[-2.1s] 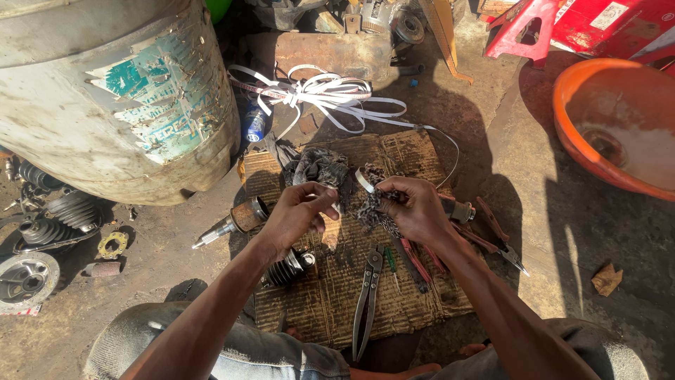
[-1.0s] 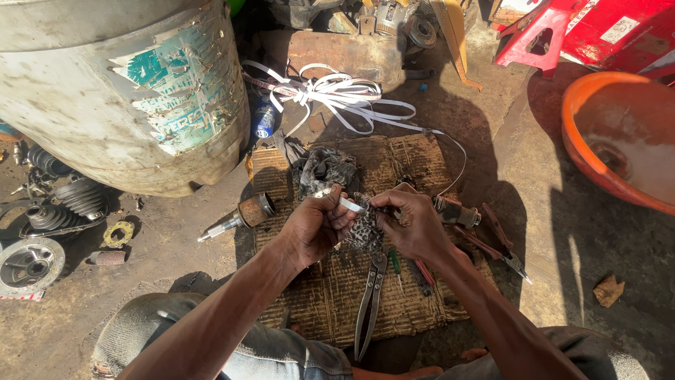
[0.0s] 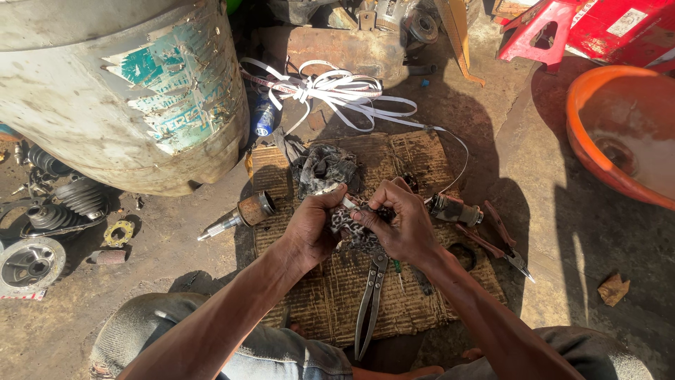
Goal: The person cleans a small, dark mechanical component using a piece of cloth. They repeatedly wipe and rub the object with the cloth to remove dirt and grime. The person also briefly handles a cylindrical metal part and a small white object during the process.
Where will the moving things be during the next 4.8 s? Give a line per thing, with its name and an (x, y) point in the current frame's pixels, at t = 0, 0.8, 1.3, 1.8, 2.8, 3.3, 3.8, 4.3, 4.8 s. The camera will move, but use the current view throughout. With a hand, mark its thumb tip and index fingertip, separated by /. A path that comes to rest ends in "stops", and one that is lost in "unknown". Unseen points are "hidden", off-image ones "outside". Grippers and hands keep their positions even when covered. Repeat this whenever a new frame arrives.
leopard-print cloth rag: (353, 224) (379, 214) (381, 227) (379, 210) (370, 201) (398, 181) (376, 221) (373, 222) (397, 184)
metal band clamp: (349, 203) (354, 205) (358, 206) (358, 205) (356, 205) (372, 209) stops
left hand: (341, 184)/(346, 200) (335, 187)/(348, 200) (339, 192)/(348, 199) (344, 196)/(354, 207) (346, 198)/(351, 208) (351, 200)/(366, 211) (357, 210)/(356, 225) (363, 204)/(355, 222) (354, 193)/(350, 220)
right hand: (356, 218)/(377, 215) (399, 217)/(403, 214) (383, 221)/(386, 212) (384, 195)/(387, 185) (376, 195)/(383, 197) (419, 155)/(420, 159) (391, 218)/(376, 204) (384, 205)/(380, 207) (416, 179)/(415, 148)

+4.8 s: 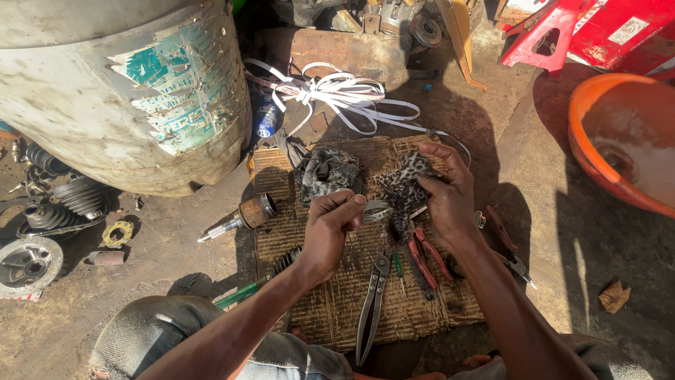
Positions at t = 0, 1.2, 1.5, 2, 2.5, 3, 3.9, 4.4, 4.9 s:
leopard-print cloth rag: (403, 187) (380, 231) (390, 206) (373, 240) (373, 234) (367, 235) (372, 231) (370, 235) (367, 225)
metal band clamp: (376, 210) (365, 216) (362, 218) hidden hidden hidden hidden hidden hidden
left hand: (361, 196)/(357, 224) (378, 211)/(362, 241) (356, 198)/(353, 220) (366, 217)/(361, 237) (356, 204)/(349, 222) (359, 185)/(364, 223) (361, 191)/(355, 218) (366, 199)/(369, 227) (354, 188)/(364, 219)
right hand: (422, 182)/(422, 151) (399, 214)/(400, 205) (404, 203)/(401, 177) (392, 220)/(394, 214) (395, 235)/(364, 215) (385, 221)/(366, 200) (382, 206)/(379, 180) (379, 221)/(365, 188) (372, 232)/(362, 197)

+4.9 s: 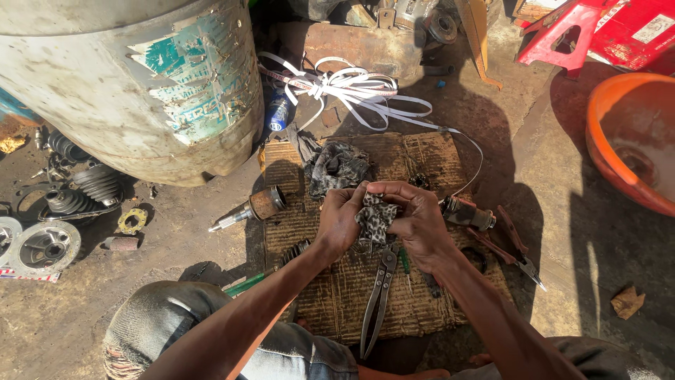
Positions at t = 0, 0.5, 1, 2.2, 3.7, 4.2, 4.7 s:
leopard-print cloth rag: (376, 220) (382, 214) (360, 236) (360, 222) (383, 224) (369, 229) (394, 212)
metal band clamp: hidden hidden hidden hidden (351, 207) (357, 196) (362, 189)
left hand: (364, 182)/(373, 213) (366, 187)/(361, 218) (349, 195)/(366, 201) (344, 197)/(347, 198) (344, 197)/(338, 201) (342, 174)/(350, 197) (357, 175)/(345, 196)
right hand: (380, 226)/(372, 192) (398, 210)/(389, 174) (371, 234)/(355, 210) (373, 230)/(372, 211) (407, 206)/(395, 188) (394, 231)/(371, 200) (412, 220)/(399, 179)

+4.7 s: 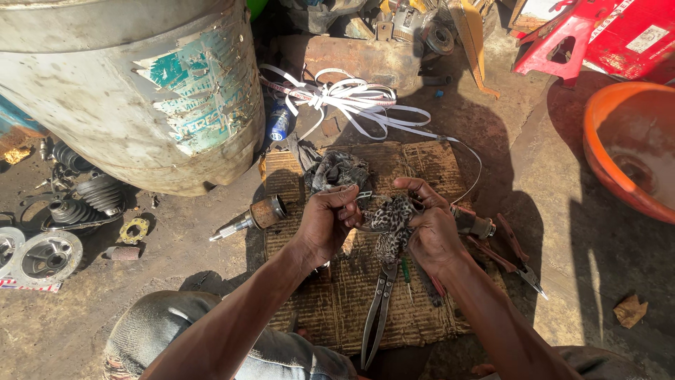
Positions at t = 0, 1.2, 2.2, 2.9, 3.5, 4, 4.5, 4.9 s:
leopard-print cloth rag: (392, 222) (382, 219) (411, 210) (383, 233) (378, 235) (426, 198) (374, 240) (393, 225)
metal band clamp: (361, 198) (363, 199) (364, 230) hidden hidden (348, 218) (363, 225) (376, 230)
left hand: (355, 185)/(344, 206) (368, 204)/(371, 219) (364, 207)/(371, 211) (368, 192)/(367, 207) (363, 190)/(358, 204) (349, 176)/(339, 198) (367, 195)/(369, 214) (380, 202)/(383, 228)
right hand: (411, 229)/(397, 188) (390, 228)/(372, 204) (437, 178)/(414, 165) (395, 220)/(380, 187) (395, 215)/(401, 201) (446, 181)/(426, 167) (386, 226)/(381, 198) (401, 208)/(396, 190)

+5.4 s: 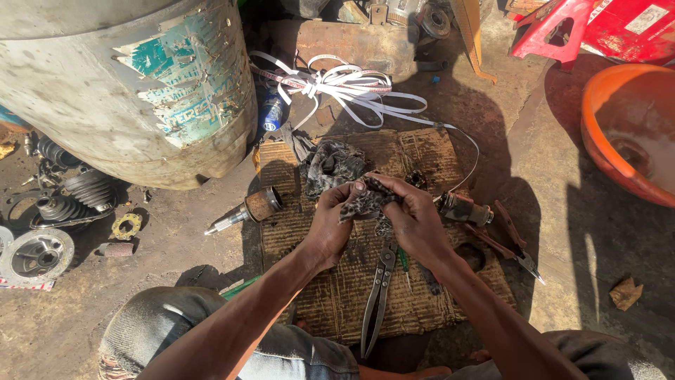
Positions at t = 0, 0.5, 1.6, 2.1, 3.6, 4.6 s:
leopard-print cloth rag: (371, 201) (387, 221) (383, 205) (379, 207) (381, 214) (382, 214)
left hand: (359, 182)/(375, 195) (378, 205)/(381, 225) (372, 203)/(377, 225) (362, 192)/(363, 217) (367, 200)/(364, 222) (357, 203)/(351, 211)
right hand: (386, 205)/(368, 176) (395, 198)/(379, 178) (384, 196)/(388, 198) (385, 211)/(386, 213) (389, 197)/(393, 210) (386, 196)/(382, 200)

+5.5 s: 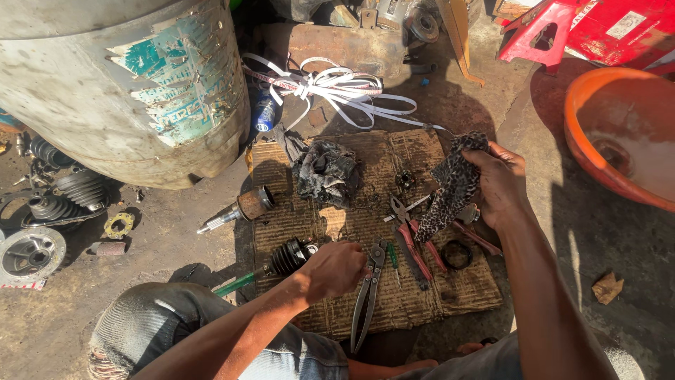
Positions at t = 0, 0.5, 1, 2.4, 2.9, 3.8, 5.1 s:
leopard-print cloth rag: (456, 182) (464, 185) (423, 174) (418, 186) (398, 196) (382, 195) (378, 205)
metal band clamp: (344, 249) (338, 276) stops
thin wire retaining ring: hidden hidden hidden hidden (353, 175) (367, 178) (364, 183)
left hand: (371, 270)/(354, 275) (367, 222)/(361, 222) (355, 204)/(352, 211) (321, 184)/(323, 181) (330, 184)/(330, 181) (357, 202)/(351, 205) (337, 183)/(346, 190)
right hand: (465, 153)/(462, 147) (471, 148)/(474, 142) (431, 138)/(432, 132) (451, 158)/(443, 169) (417, 175)/(417, 162) (391, 201)/(396, 200) (404, 179)/(400, 169)

